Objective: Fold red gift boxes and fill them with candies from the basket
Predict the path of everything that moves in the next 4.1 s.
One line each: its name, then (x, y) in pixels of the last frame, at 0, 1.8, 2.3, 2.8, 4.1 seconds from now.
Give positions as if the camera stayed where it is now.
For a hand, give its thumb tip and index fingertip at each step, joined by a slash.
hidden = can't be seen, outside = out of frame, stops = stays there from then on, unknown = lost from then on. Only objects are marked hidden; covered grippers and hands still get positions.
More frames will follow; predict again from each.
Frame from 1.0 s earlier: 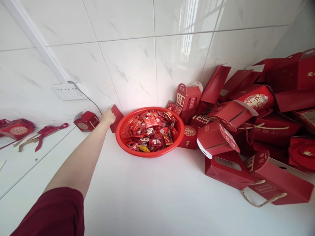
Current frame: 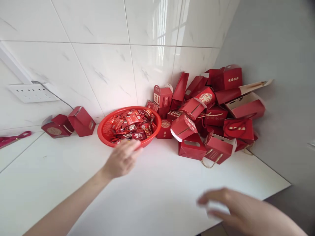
red gift box with tan rope handles: (219, 149) (132, 175) (130, 177) (138, 177) (139, 179)
red gift box with red cord handles: (245, 108) hidden (249, 167) (249, 175) (249, 175)
left hand: (134, 155)/(140, 146) (126, 157)/(131, 157) (125, 158)/(130, 159) (127, 155)/(125, 156) (126, 179)/(121, 180)

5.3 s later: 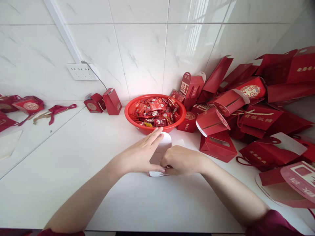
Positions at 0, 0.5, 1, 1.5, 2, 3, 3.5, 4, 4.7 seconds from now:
red gift box with tan rope handles: (159, 155) (165, 162) (159, 154) (160, 153) (161, 151) (153, 147) stops
left hand: (165, 171)/(167, 135) (166, 176)/(171, 140) (153, 177)/(146, 133) (159, 165)/(145, 131) (160, 165)/(154, 132) (151, 159)/(150, 136) (150, 159)/(150, 135) (151, 159)/(150, 135) (153, 160)/(151, 135)
right hand: (165, 171)/(172, 175) (167, 172)/(161, 170) (164, 167)/(165, 131) (161, 166)/(168, 132) (165, 165)/(168, 130) (169, 126)/(166, 126) (156, 124)/(153, 123) unknown

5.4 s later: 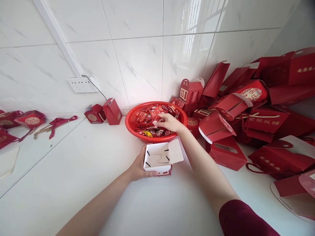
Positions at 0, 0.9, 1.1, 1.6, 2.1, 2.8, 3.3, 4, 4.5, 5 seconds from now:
red gift box with tan rope handles: (158, 159) (157, 159) (159, 158) (159, 157) (159, 158) (159, 158) (162, 163) (162, 166) stops
small red candy packet: (157, 122) (166, 165) stops
red candy packet with white emblem: hidden hidden hidden (167, 125) (167, 117) (163, 125) (163, 113) (157, 168) stops
left hand: (157, 175)/(154, 146) (158, 174)/(155, 146) (158, 172)/(155, 144) (158, 172)/(156, 145) (158, 173)/(155, 145) (159, 174)/(156, 145) (158, 182)/(153, 144) (160, 184)/(156, 145) stops

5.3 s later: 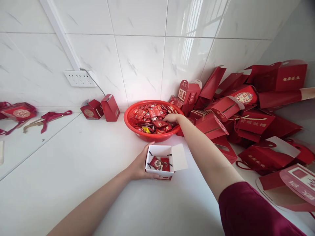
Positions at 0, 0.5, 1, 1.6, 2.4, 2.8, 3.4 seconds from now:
yellow wrapped candy: (146, 130) (146, 130) (146, 130) (146, 130) (145, 127) (149, 126) (159, 117)
dark red candy packet: hidden (171, 111) (172, 129) (166, 120) hidden hidden hidden
left hand: (158, 179)/(155, 143) (157, 179)/(155, 144) (157, 177)/(148, 140) (157, 176)/(151, 140) stops
right hand: (161, 121)/(164, 123) (172, 99)/(179, 111) (177, 134)/(177, 145) (168, 118)/(164, 117) (148, 130)/(145, 132) (155, 119)/(150, 122) (157, 116)/(159, 111)

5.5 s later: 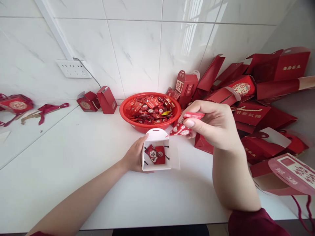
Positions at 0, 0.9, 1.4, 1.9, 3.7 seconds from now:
red gift box with tan rope handles: hidden (157, 152) (160, 152) (160, 153) (83, 113)
red and white patterned candy packet: (184, 126) (158, 154) (158, 154) hidden hidden
right hand: (180, 122)/(182, 125) (178, 165)/(179, 132) (166, 171)/(170, 138) (168, 150)/(171, 133) (162, 159)/(156, 151)

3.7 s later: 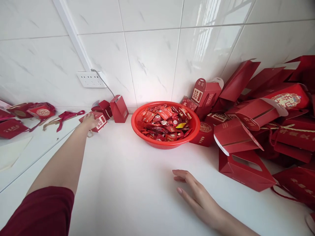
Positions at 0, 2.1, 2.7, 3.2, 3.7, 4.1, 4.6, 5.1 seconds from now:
red gift box with tan rope handles: (96, 122) (89, 118) (83, 117) stops
red gift box with rounded flaps: (235, 136) (235, 136) (235, 136) (235, 136) (235, 136) (235, 136) (233, 133) (222, 163)
left hand: (103, 117)/(101, 113) (99, 123)/(89, 112) (103, 131)/(95, 127) (101, 127)/(91, 126) (103, 128)/(93, 127) (119, 141)/(115, 135) (152, 171)/(154, 138) (169, 173)/(176, 153)
right hand: (181, 188)/(174, 175) (178, 179)/(173, 173) (178, 182)/(173, 175) (178, 184)/(172, 177) (179, 182)/(173, 173) (223, 139)/(215, 132) (250, 134)/(252, 130) (251, 137)/(245, 143)

